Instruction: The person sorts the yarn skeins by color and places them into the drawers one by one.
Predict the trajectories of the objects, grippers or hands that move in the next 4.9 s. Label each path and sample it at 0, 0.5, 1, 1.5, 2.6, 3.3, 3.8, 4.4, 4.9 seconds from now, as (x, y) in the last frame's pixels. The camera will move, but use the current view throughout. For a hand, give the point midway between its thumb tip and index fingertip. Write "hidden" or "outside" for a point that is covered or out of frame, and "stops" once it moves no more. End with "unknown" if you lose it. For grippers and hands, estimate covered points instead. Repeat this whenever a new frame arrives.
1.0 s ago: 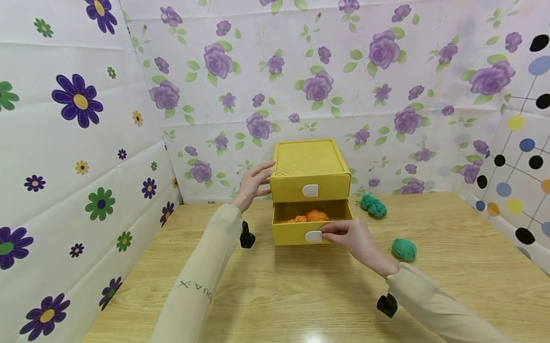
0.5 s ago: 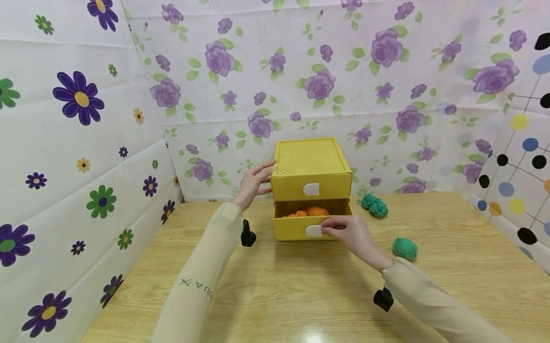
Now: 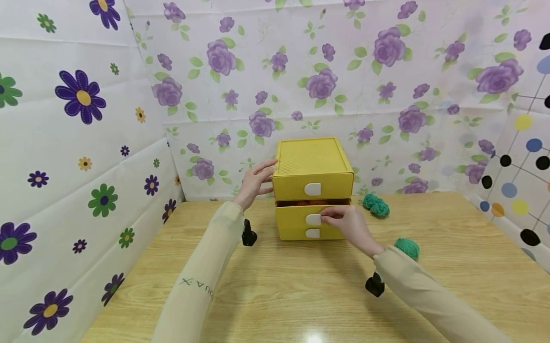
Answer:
yellow drawer with white handle: (313, 232) (313, 232) (313, 232) (313, 232) (313, 234) (314, 246) (315, 252) stops
right hand: (316, 215) (315, 210) (317, 212) (318, 225) (314, 234) (317, 245) (317, 251) (318, 253) (331, 244)

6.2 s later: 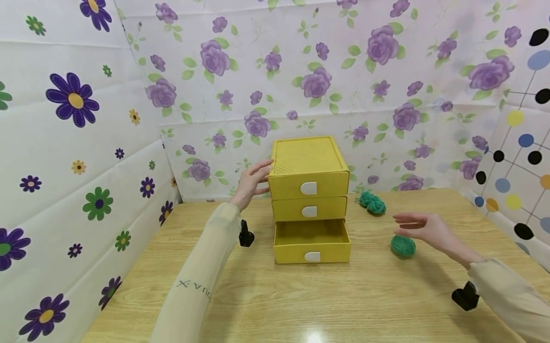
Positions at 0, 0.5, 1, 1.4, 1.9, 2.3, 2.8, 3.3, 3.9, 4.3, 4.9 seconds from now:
round green yarn ball: (403, 247) (403, 247) (403, 246) (403, 246) (396, 236) (381, 226) (360, 219) (341, 217) (319, 216) (304, 218) (294, 224)
right hand: (389, 222) (394, 232) (394, 238) (394, 241) (388, 232) (374, 221) (355, 215) (336, 214) (314, 213) (299, 216) (289, 221)

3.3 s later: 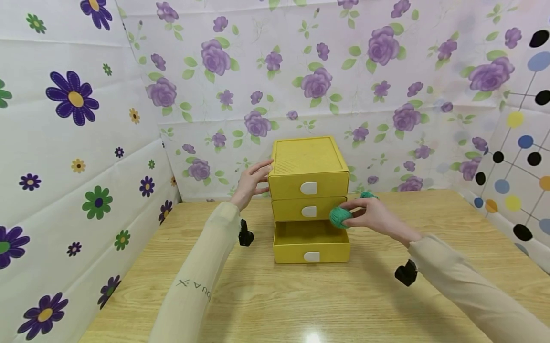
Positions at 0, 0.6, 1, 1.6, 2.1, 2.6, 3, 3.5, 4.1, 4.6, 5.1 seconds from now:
round green yarn ball: (341, 217) (319, 216) (304, 218) (294, 223) (299, 240) stops
right hand: (336, 215) (314, 213) (299, 216) (289, 221) (289, 221) (297, 222) (307, 221) (328, 216) (350, 206) (360, 199) (365, 199)

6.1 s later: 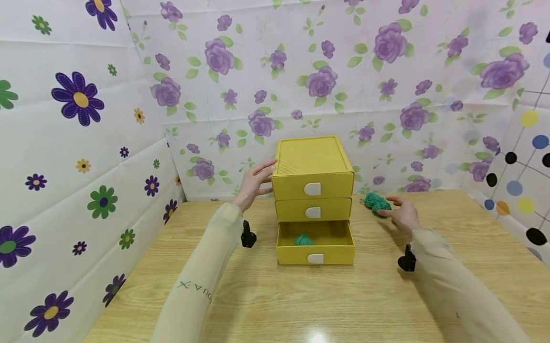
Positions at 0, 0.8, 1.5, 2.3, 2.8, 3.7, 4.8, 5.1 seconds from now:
oblong green yarn skein: (378, 204) (375, 203) (375, 205) (379, 211) (377, 215) (356, 226) (323, 238) (319, 240)
right hand: (376, 203) (373, 203) (379, 205) (385, 209) (386, 212) (367, 219) (334, 223) (335, 222)

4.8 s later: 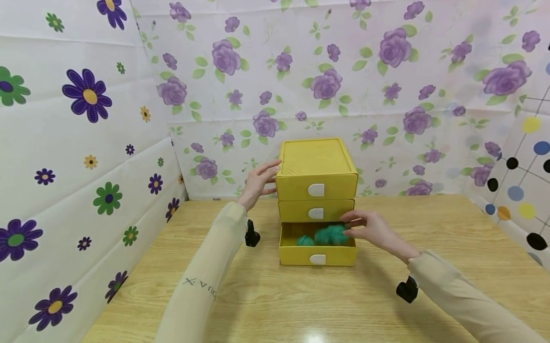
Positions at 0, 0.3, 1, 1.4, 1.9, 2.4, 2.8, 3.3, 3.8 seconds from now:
yellow drawer with white handle: (318, 256) (318, 256) (318, 256) (318, 256) (318, 256) (318, 256) (318, 251) (317, 239) (316, 231)
right hand: (337, 224) (338, 223) (329, 233) (324, 246) (321, 254) (320, 255) (320, 249) (318, 238) (317, 231)

